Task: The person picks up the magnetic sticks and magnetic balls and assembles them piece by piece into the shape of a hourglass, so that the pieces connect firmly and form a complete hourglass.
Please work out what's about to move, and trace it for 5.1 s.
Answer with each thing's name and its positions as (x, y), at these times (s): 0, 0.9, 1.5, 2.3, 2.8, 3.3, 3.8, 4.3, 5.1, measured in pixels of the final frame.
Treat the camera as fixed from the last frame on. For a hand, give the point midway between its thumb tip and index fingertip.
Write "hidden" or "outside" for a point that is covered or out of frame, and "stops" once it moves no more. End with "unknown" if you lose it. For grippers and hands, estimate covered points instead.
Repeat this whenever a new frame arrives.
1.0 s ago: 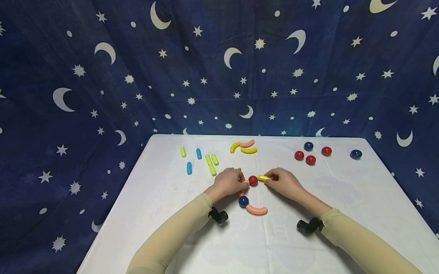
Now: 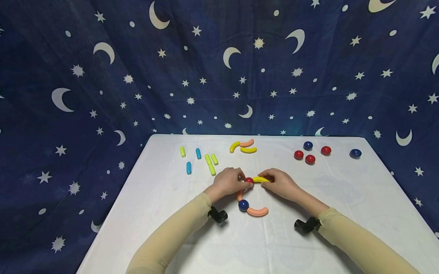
yellow curved magnetic stick: (261, 180) (251, 181) stops
pink curved magnetic stick: (239, 194) (244, 207) stops
pink curved magnetic stick: (258, 213) (271, 211) stops
blue magnetic ball: (244, 205) (256, 216) stops
red magnetic ball: (249, 182) (243, 193) stops
red magnetic ball: (310, 160) (310, 160) (310, 160) (310, 160) (311, 159) (306, 164) (284, 174) (268, 181) (263, 182)
right hand: (262, 181) (254, 177) (301, 153) (317, 157) (314, 159) (310, 165) (287, 174) (270, 182) (265, 184)

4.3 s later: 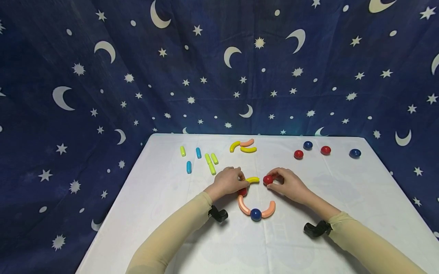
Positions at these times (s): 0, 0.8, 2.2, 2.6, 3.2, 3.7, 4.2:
pink curved magnetic stick: (244, 206) (244, 206) (246, 213) (254, 212) (254, 210) (255, 210) (253, 199)
pink curved magnetic stick: (270, 210) (270, 210) (269, 205) (271, 194) (268, 190) (267, 190) (274, 191)
blue magnetic ball: (256, 215) (256, 215) (262, 214) (269, 207) (268, 204) (269, 204) (266, 201)
red magnetic ball: (268, 180) (263, 182) (256, 183) (256, 182) (257, 182) (257, 182) (268, 178)
right hand: (270, 181) (265, 184) (272, 200) (272, 194) (268, 191) (266, 186) (273, 180)

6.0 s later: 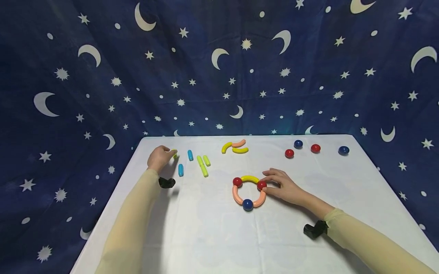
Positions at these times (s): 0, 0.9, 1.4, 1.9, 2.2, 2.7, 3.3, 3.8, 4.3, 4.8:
short lime green magnetic stick: (176, 156) (175, 153) (177, 146) (203, 150) (219, 160) (233, 173) (237, 175) stops
left hand: (172, 152) (172, 157) (177, 149) (205, 153) (221, 163) (235, 176) (240, 178) (240, 178) (237, 180) (238, 198)

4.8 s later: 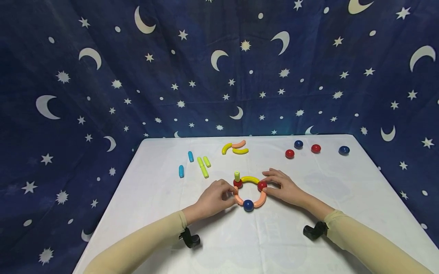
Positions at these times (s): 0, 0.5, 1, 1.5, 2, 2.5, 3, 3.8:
yellow curved magnetic stick: (250, 179) (250, 179) (257, 177) (261, 182) (263, 186) (264, 190) stops
pink curved magnetic stick: (237, 198) (237, 188) (237, 179) (241, 174) (246, 173) stops
pink curved magnetic stick: (261, 200) (261, 200) (251, 199) (243, 196) (241, 193) stops
blue magnetic ball: (248, 205) (248, 204) (238, 193) (234, 184) (236, 179) stops
red magnetic ball: (238, 184) (238, 183) (245, 174) (252, 173) (258, 175) stops
red magnetic ball: (262, 186) (262, 186) (262, 190) (257, 195) (254, 196) stops
short lime green magnetic stick: (237, 177) (237, 176) (245, 166) (252, 166) (258, 168) stops
left hand: (238, 199) (253, 207) (241, 194) (238, 184) (240, 178) (241, 178) (229, 170) (203, 168)
right hand: (263, 187) (264, 186) (266, 192) (262, 203) (269, 178) (265, 176) stops

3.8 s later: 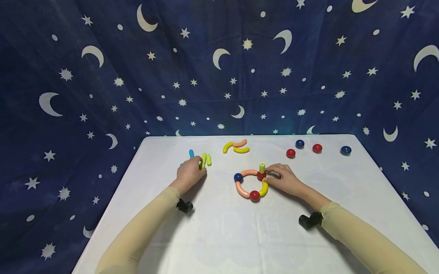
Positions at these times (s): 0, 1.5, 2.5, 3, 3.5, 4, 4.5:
short lime green magnetic stick: (201, 165) (231, 169) (239, 171) (238, 170) (239, 167) stops
left hand: (204, 166) (233, 169) (240, 176) (239, 174) (237, 175) (237, 178) (241, 186)

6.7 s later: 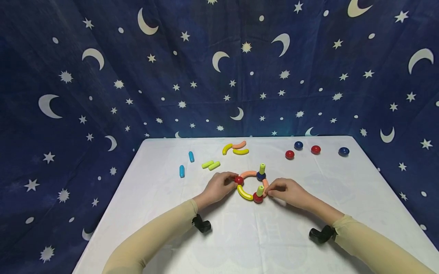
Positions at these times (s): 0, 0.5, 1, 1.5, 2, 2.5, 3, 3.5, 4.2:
short lime green magnetic stick: (208, 164) (208, 164) (208, 163) (209, 163) (206, 161) (204, 159) (215, 157) (233, 167) (240, 171)
left hand: (239, 181) (240, 179) (220, 165) (208, 162) (205, 162) (205, 159) (217, 158) (235, 168) (243, 172)
right hand: (269, 191) (266, 175) stops

